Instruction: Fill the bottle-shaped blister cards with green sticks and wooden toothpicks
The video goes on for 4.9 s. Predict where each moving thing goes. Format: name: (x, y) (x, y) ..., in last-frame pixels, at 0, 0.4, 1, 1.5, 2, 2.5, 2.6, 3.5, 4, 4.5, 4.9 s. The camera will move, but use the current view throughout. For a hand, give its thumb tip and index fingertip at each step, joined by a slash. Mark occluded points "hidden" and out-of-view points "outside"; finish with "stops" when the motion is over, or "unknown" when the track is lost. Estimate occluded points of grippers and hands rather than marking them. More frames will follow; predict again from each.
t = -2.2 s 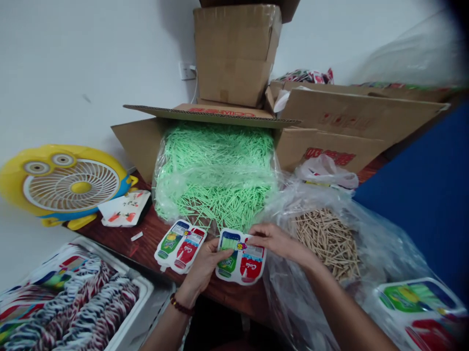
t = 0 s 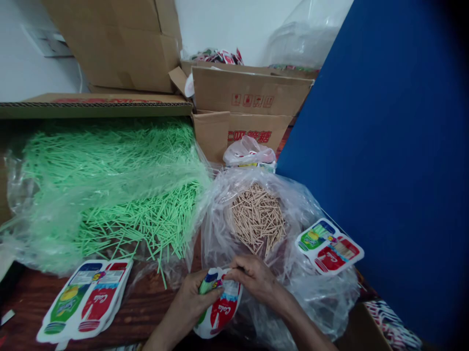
bottle-shaped green and red cola card: (218, 302) (214, 302) (211, 303) (212, 303) (210, 296) (210, 295) (210, 296) (203, 300) (206, 300) (209, 299) (210, 302)
left hand: (223, 290)/(221, 292) (221, 288)/(218, 295) (219, 287)/(218, 287) (220, 291)/(219, 286) (216, 283)/(215, 285) (214, 284)/(211, 290) (213, 285)/(210, 290) (209, 286)/(206, 290) (211, 286)/(208, 289) (215, 287)/(212, 288) (215, 289)/(213, 288)
right hand: (225, 274)/(233, 281) (226, 274)/(229, 279) (221, 274)/(229, 280) (216, 273)/(228, 281) (225, 271)/(225, 266) (259, 219)/(259, 222) (259, 219)/(258, 223) (253, 223)/(251, 227) (253, 224)/(254, 228) (253, 231)/(250, 231) (250, 236)/(246, 236)

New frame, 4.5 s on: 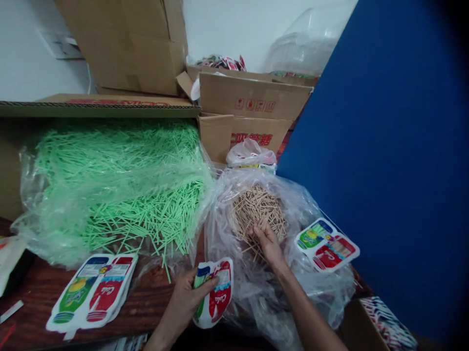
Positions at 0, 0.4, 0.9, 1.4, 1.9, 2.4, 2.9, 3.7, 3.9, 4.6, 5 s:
bottle-shaped green and red cola card: (213, 291) (213, 293) (220, 290) (217, 289) (222, 285) (232, 282) (231, 281) (229, 264) (230, 260) (228, 253) (225, 254)
bunch of wooden toothpicks: (258, 232) (254, 238) (260, 224) (254, 234) (260, 221) (258, 231) (253, 239) (238, 249) (239, 246) (239, 240) (237, 243)
left hand: (219, 279)/(216, 280) (219, 281)/(217, 281) (226, 279)/(222, 280) (224, 277)/(221, 279) (228, 272)/(226, 274) (239, 271)/(239, 270) (239, 269)/(239, 261) (234, 250)/(233, 249) (234, 249)/(234, 245) (230, 246)/(228, 241) (229, 249)/(228, 248)
right hand: (255, 228)/(252, 229) (252, 233)/(248, 233) (257, 215)/(256, 219) (253, 230)/(249, 231) (261, 214)/(257, 217) (259, 223)/(254, 223) (253, 232)/(249, 234) (244, 239)/(234, 230) (245, 241)/(240, 226) (237, 253)/(233, 239) (236, 260)/(232, 247)

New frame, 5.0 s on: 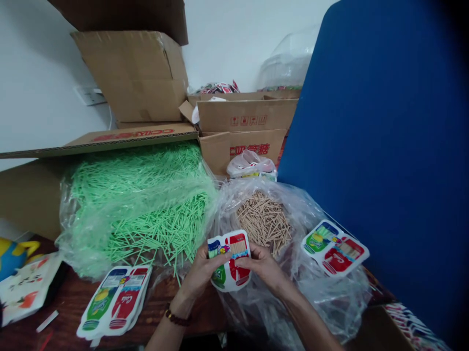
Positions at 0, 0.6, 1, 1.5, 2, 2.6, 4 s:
bottle-shaped green and red cola card: (230, 259) (233, 261) (276, 260) (328, 245) (331, 249) stops
left hand: (231, 253)/(231, 252) (239, 259)/(238, 256) (258, 266)/(257, 258) (240, 269)/(244, 265) (183, 283)/(186, 276) (96, 300)/(92, 293) (105, 282)/(103, 280)
right hand: (237, 262)/(234, 251) (246, 262)/(245, 263) (295, 256)/(293, 257) (348, 242)/(350, 244) (340, 242)/(350, 234) (195, 228)/(196, 229) (190, 230)/(193, 227)

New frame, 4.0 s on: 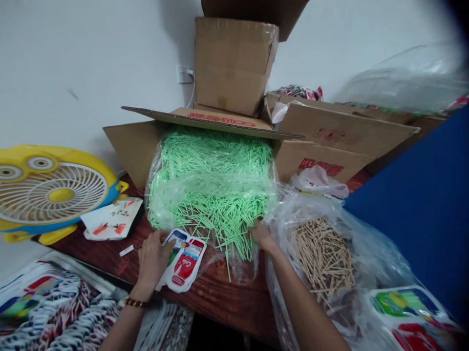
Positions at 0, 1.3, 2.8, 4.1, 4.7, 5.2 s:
bottle-shaped green and red cola card: (181, 260) (186, 261) (201, 329) (229, 321) (239, 314) (237, 301)
bunch of green sticks: hidden (236, 233) (232, 245) (247, 239) (246, 255) (230, 272)
left hand: (173, 239)/(169, 236) (176, 247)/(172, 243) (196, 295)/(195, 297) (219, 283)/(216, 295) (229, 273)/(228, 283) (230, 264)/(229, 271)
right hand: (244, 224)/(245, 222) (234, 234)/(234, 231) (231, 245)/(230, 247) (249, 234)/(248, 231) (243, 254)/(239, 253) (238, 277)/(229, 243)

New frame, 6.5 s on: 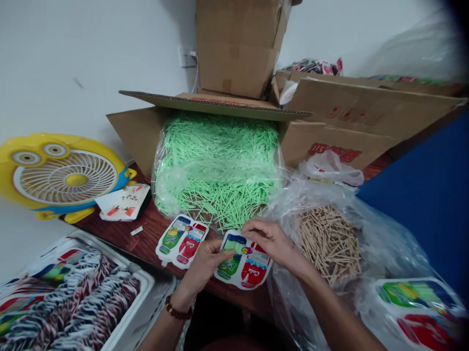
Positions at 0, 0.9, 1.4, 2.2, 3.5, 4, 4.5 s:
bottle-shaped green and red cola card: (244, 260) (241, 262) (234, 259) (248, 269) (295, 302) (292, 295) (281, 289)
left hand: (236, 253)/(238, 251) (233, 254)/(236, 253) (228, 254)/(229, 247) (248, 264)/(248, 253) (301, 291)/(291, 290) (300, 291)/(291, 293) (288, 282)/(279, 284)
right hand: (245, 233)/(241, 238) (236, 232)/(236, 238) (246, 196)/(245, 198) (252, 248)/(252, 254) (305, 278)/(308, 288) (327, 252)/(324, 255) (323, 249)/(316, 242)

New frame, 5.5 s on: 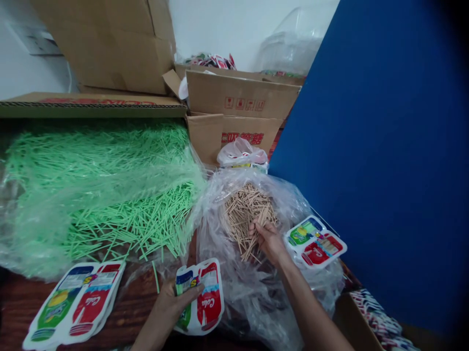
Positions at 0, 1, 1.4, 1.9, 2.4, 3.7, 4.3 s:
bunch of wooden toothpicks: (258, 229) (251, 248) (260, 229) (258, 234) (243, 251) (256, 236) (246, 248)
right hand: (255, 225)/(255, 223) (259, 253)/(249, 254) (255, 227)/(253, 233) (254, 229)/(256, 235) (242, 253)/(238, 258) (252, 231)/(249, 234) (245, 246)/(243, 247)

